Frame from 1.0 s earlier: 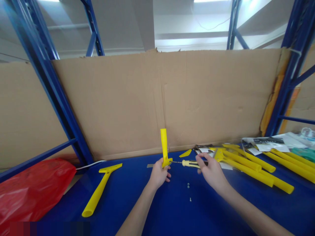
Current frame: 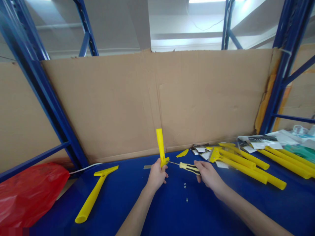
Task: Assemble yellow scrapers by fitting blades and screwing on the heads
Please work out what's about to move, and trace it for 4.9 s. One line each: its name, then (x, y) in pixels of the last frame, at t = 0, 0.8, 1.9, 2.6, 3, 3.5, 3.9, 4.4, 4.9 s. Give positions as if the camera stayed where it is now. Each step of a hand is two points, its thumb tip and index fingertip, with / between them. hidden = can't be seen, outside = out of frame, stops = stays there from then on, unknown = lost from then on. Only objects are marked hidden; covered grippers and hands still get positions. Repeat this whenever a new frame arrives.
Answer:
yellow scraper: (161, 148) (180, 159) (237, 171) (231, 165) stops
yellow scraper: (94, 193) (94, 193) (124, 183) (193, 176) (192, 175) (190, 176) (190, 177) (187, 180) (186, 179)
metal scraper blade: (148, 167) (148, 167) (148, 167) (158, 167) (159, 163) (164, 152) (159, 153) (165, 157) (170, 157)
left hand: (165, 166)/(167, 163) (170, 154)/(169, 156) (125, 169)/(124, 167) (161, 160)/(160, 158) (160, 161)/(158, 166) (163, 153)/(160, 154) (160, 148)/(159, 152) (170, 155)/(172, 153) (170, 155)/(170, 156)
right hand: (194, 161)/(194, 171) (189, 167)/(181, 154) (205, 154)/(203, 150) (185, 174)/(181, 164) (182, 172)/(182, 166) (183, 175)/(181, 172) (182, 176)/(180, 171) (180, 181)/(175, 175) (179, 180)/(175, 176)

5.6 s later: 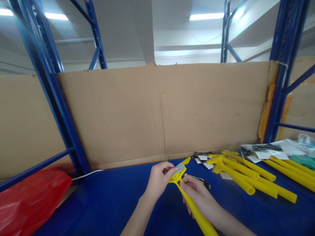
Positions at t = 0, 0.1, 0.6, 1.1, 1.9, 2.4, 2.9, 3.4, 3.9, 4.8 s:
yellow scraper: (191, 203) (193, 204) (195, 200) (196, 200) (196, 201) (198, 201) (197, 203) (195, 206) stops
metal scraper blade: (177, 168) (180, 170) (180, 169) (182, 167) (182, 173) (184, 170) (181, 173) (182, 173) (184, 173) (183, 171)
yellow clamp plate: (186, 161) (186, 161) (186, 161) (186, 161) (186, 160) (180, 158) (167, 159) (176, 168) (180, 166) (182, 175)
left hand: (177, 168)/(176, 171) (180, 169)/(179, 172) (179, 170)/(174, 166) (176, 168)/(174, 164) (183, 161)/(182, 161) (177, 160)/(180, 160) (165, 154)/(165, 150) (181, 162)/(180, 150) (185, 169)/(187, 162) (184, 168)/(185, 173)
right hand: (178, 182)/(180, 186) (180, 173)/(181, 182) (183, 168)/(183, 175) (183, 167)/(182, 175) (183, 172)/(185, 179) (184, 169)/(186, 178) (182, 173)/(185, 181) (180, 175)/(181, 181) (179, 175)/(181, 183) (184, 170)/(180, 187)

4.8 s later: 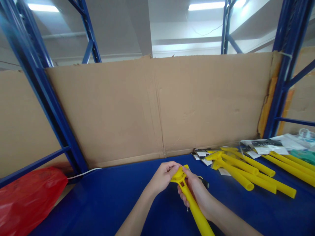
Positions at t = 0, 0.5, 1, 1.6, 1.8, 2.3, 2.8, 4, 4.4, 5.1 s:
yellow scraper: (191, 201) (192, 203) (194, 203) (196, 200) (196, 200) (194, 200) (201, 195) (161, 150) stops
yellow clamp plate: (179, 173) (180, 174) (179, 173) (182, 167) (182, 167) (182, 168) (185, 166) (171, 162) (173, 160) (172, 159)
small metal nut: hidden hidden hidden hidden (184, 192) (172, 168) hidden hidden hidden hidden
small metal screw: (188, 210) (188, 210) (188, 210) (188, 210) (188, 210) (188, 210) (188, 210) (174, 174) (167, 168) hidden
left hand: (182, 165)/(183, 170) (182, 169)/(182, 167) (176, 167)/(175, 166) (187, 192)/(187, 193) (184, 190)/(185, 191) (177, 169)/(173, 168) (177, 173)/(182, 169) (172, 168)/(167, 168) stops
right hand: (182, 166)/(178, 184) (178, 166)/(178, 178) (179, 175)/(179, 179) (183, 169)/(183, 177) (183, 168)/(184, 175) (180, 170)/(182, 175) (184, 168)/(183, 174) (174, 173)/(175, 179) (167, 166)/(164, 171) (170, 167)/(169, 171)

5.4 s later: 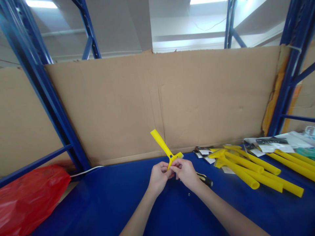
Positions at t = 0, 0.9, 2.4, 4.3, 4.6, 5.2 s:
yellow and black screwdriver: (201, 176) (201, 176) (191, 172) stops
yellow clamp plate: (176, 158) (176, 160) (171, 159) (170, 159) stops
left hand: (177, 167)/(171, 167) (178, 169)/(172, 170) (173, 167)/(167, 166) (168, 167)/(167, 168) stops
right hand: (171, 166)/(170, 167) (173, 169)/(172, 168) (196, 174)/(189, 170) (199, 163)/(200, 155) (198, 165)/(197, 158) (195, 169)/(196, 159)

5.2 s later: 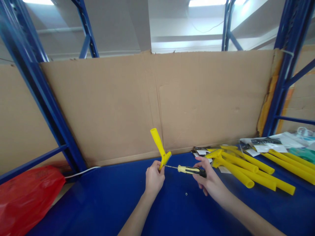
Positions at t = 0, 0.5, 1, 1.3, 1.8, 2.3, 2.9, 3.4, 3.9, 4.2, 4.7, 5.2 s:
yellow and black screwdriver: (187, 170) (187, 172) (188, 171) (186, 170) (188, 171) (188, 168) (188, 168) (187, 170) (187, 171) (187, 170) (191, 174) (199, 167)
yellow scraper: (160, 146) (161, 146) (162, 146) (159, 146) (162, 147) (162, 146) (161, 146) (161, 146) (161, 147) (160, 146) (171, 148) (164, 152)
yellow clamp plate: (166, 159) (167, 159) (167, 159) (165, 159) (167, 160) (167, 160) (167, 159) (166, 159) (166, 159) (166, 159) (169, 163) (173, 162)
left hand: (163, 167)/(164, 168) (165, 168)/(165, 168) (164, 167)/(164, 168) (163, 167)/(164, 167) (164, 167)/(164, 168) (165, 167)/(165, 168) (164, 167)/(164, 168) (163, 167)/(164, 168) (163, 167)/(163, 168) (162, 167)/(163, 167) (163, 168)/(165, 167) (157, 163)/(159, 163)
right hand: (193, 169)/(194, 159) (193, 171)/(193, 160) (195, 164)/(197, 156) (193, 166)/(196, 155) (196, 161)/(194, 161) (194, 164)/(194, 157) (193, 166)/(194, 159) (193, 164)/(190, 166) (192, 166)/(190, 166) (192, 172)/(189, 169) (197, 169)/(197, 176) (203, 164)/(203, 170)

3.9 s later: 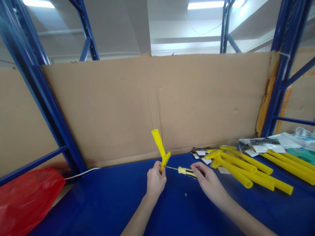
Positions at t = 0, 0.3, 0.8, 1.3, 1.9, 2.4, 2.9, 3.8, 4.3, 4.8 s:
yellow and black screwdriver: (186, 172) (186, 171) (190, 174) (198, 168) (201, 163) stops
yellow scraper: (160, 147) (159, 147) (171, 149) (164, 153) (196, 184) (195, 173) (196, 175) (181, 184) (180, 192) (181, 194)
metal scraper blade: hidden hidden hidden hidden (176, 158) (181, 150) (180, 152) hidden hidden hidden
yellow clamp plate: (166, 160) (165, 159) (169, 164) (172, 163) (177, 162) (182, 153) (181, 155) (163, 173) (162, 177) (162, 177)
small metal nut: (186, 195) (186, 195) (186, 195) (186, 195) (186, 195) (186, 195) (182, 176) hidden hidden hidden
left hand: (163, 168)/(163, 169) (162, 168)/(163, 168) (163, 169)/(165, 168) (157, 164)/(158, 164) (167, 168)/(169, 162) (186, 191)/(185, 191) (182, 176)/(182, 177) (168, 166)/(166, 164) (169, 170)/(167, 167) (169, 171)/(168, 168)
right hand: (192, 167)/(189, 167) (191, 173)/(188, 170) (196, 169)/(196, 177) (202, 165)/(203, 171) (187, 175)/(184, 171) (191, 168)/(189, 161) (190, 171)/(188, 163) (181, 174)/(177, 175) (192, 153)/(190, 153) unknown

